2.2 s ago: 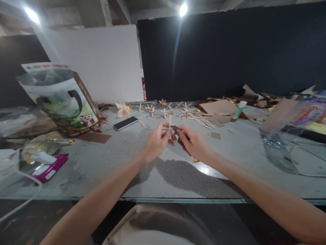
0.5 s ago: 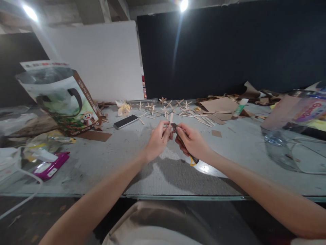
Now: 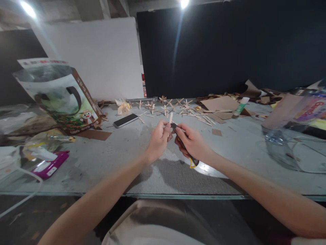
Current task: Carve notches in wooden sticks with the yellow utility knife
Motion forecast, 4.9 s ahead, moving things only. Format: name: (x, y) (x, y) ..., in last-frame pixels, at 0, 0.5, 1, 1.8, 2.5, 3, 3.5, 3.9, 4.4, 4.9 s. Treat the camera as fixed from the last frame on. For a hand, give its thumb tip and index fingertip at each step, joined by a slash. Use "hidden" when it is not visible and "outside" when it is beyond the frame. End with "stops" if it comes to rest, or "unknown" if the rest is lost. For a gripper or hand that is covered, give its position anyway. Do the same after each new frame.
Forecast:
yellow and black utility knife: (184, 144) (186, 145) (187, 146) (189, 146) (188, 146) (191, 150) (181, 145) (176, 143) (174, 143) hidden
flat wooden stick: (170, 123) (171, 123) (170, 123) (170, 123) (169, 123) (161, 133) (165, 148) stops
left hand: (172, 122)/(169, 130) (171, 122)/(169, 130) (170, 120)/(169, 131) (171, 121)/(170, 132) (170, 122)/(169, 132) (161, 133)/(161, 139) (168, 144)/(164, 144) (167, 156)/(170, 143) stops

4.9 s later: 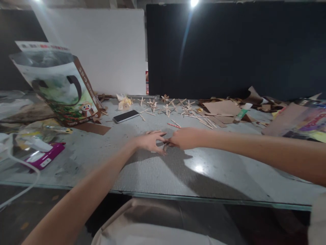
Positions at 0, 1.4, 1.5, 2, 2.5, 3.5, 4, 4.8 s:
yellow and black utility knife: hidden (187, 142) (187, 142) (186, 147) (189, 149) (190, 150) (190, 149) (187, 153)
flat wooden stick: (165, 148) (164, 149) (165, 149) (166, 147) (165, 148) (166, 149) (166, 138) (170, 131)
left hand: (166, 156)/(170, 144) (165, 160)/(169, 146) (165, 160)/(169, 145) (165, 157)/(167, 145) (165, 154)/(169, 143) (165, 158)/(169, 145) (169, 145)/(174, 132) (174, 132)/(178, 130)

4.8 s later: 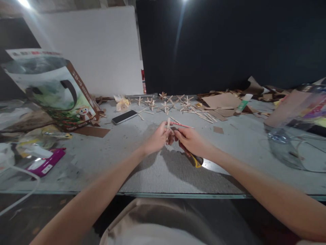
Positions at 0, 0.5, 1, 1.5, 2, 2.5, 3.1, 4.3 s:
yellow and black utility knife: (187, 150) (187, 150) (187, 150) (185, 150) (184, 135) (182, 136) (175, 141) (168, 138)
flat wooden stick: (169, 129) (170, 129) (170, 129) (170, 129) (165, 123) (165, 147) stops
left hand: (173, 129)/(176, 127) (173, 130)/(176, 129) (173, 132)/(177, 129) (174, 130)/(176, 126) (168, 126)/(165, 128) (170, 143)/(169, 141) (166, 151)/(168, 143) (166, 150)/(167, 143)
right hand: (174, 132)/(176, 141) (175, 133)/(177, 142) (176, 135)/(177, 144) (174, 133)/(176, 142) (178, 128)/(178, 134) (179, 136)/(182, 140) (171, 142)/(174, 143) (175, 143)/(173, 144)

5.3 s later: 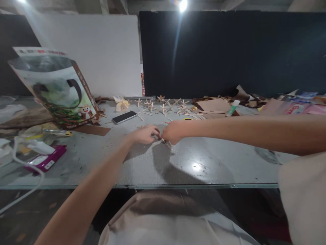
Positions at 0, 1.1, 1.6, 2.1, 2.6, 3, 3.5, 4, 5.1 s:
yellow and black utility knife: (175, 129) (178, 131) (178, 131) (165, 141) (165, 142) (182, 138) (185, 137) hidden (168, 143)
left hand: (153, 140)/(158, 141) (156, 140)/(167, 142) (155, 143)/(162, 146) (165, 150)/(169, 143) (166, 151)/(169, 144) (166, 151)/(169, 145) (166, 151)/(169, 143) (168, 151)/(170, 138) (167, 151)/(170, 139)
right hand: (170, 142)/(167, 142) (173, 142)/(167, 142) (174, 142)/(171, 144) (174, 143)/(165, 141) (171, 146)/(169, 145) (171, 147)/(175, 146) (173, 145)/(175, 141) unknown

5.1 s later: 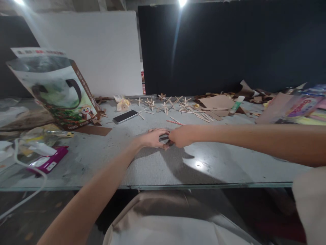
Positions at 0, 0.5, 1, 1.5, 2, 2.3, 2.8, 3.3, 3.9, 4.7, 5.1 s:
yellow and black utility knife: (170, 142) (167, 142) (171, 143) (180, 133) (180, 136) (179, 138) (175, 140) (174, 141) (183, 135) (182, 137) (178, 145)
left hand: (169, 150)/(172, 137) (169, 150)/(172, 136) (159, 131)/(162, 122) (166, 150)/(165, 142) (163, 141)/(164, 141) (169, 142)/(165, 140) (170, 145)/(165, 140) (169, 145)/(165, 140) (168, 146)/(165, 141) (164, 148)/(162, 146) (165, 148)/(163, 147)
right hand: (179, 144)/(180, 146) (173, 147)/(173, 148) (174, 146)/(174, 147) (173, 138)/(171, 136) unknown

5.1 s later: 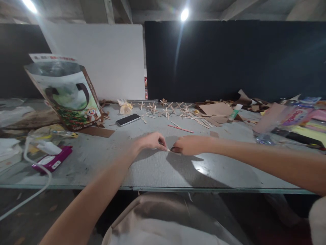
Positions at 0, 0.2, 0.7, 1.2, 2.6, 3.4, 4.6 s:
yellow and black utility knife: (179, 148) (188, 140) (194, 150) (194, 148) (186, 145) (186, 148) (186, 149)
flat wooden stick: (172, 152) (172, 152) (172, 147) (174, 144) (172, 122) stops
left hand: (166, 151)/(164, 150) (165, 151)/(164, 150) (168, 144)/(163, 143) (171, 143)/(168, 143) (175, 127)/(173, 130) (173, 130)/(172, 134) (174, 122)/(168, 135)
right hand: (175, 150)/(182, 154) (172, 146)/(180, 148) (178, 152)/(186, 153) (178, 146)/(186, 147) (175, 129)/(174, 137) (175, 132)/(176, 139) (172, 130)/(177, 137)

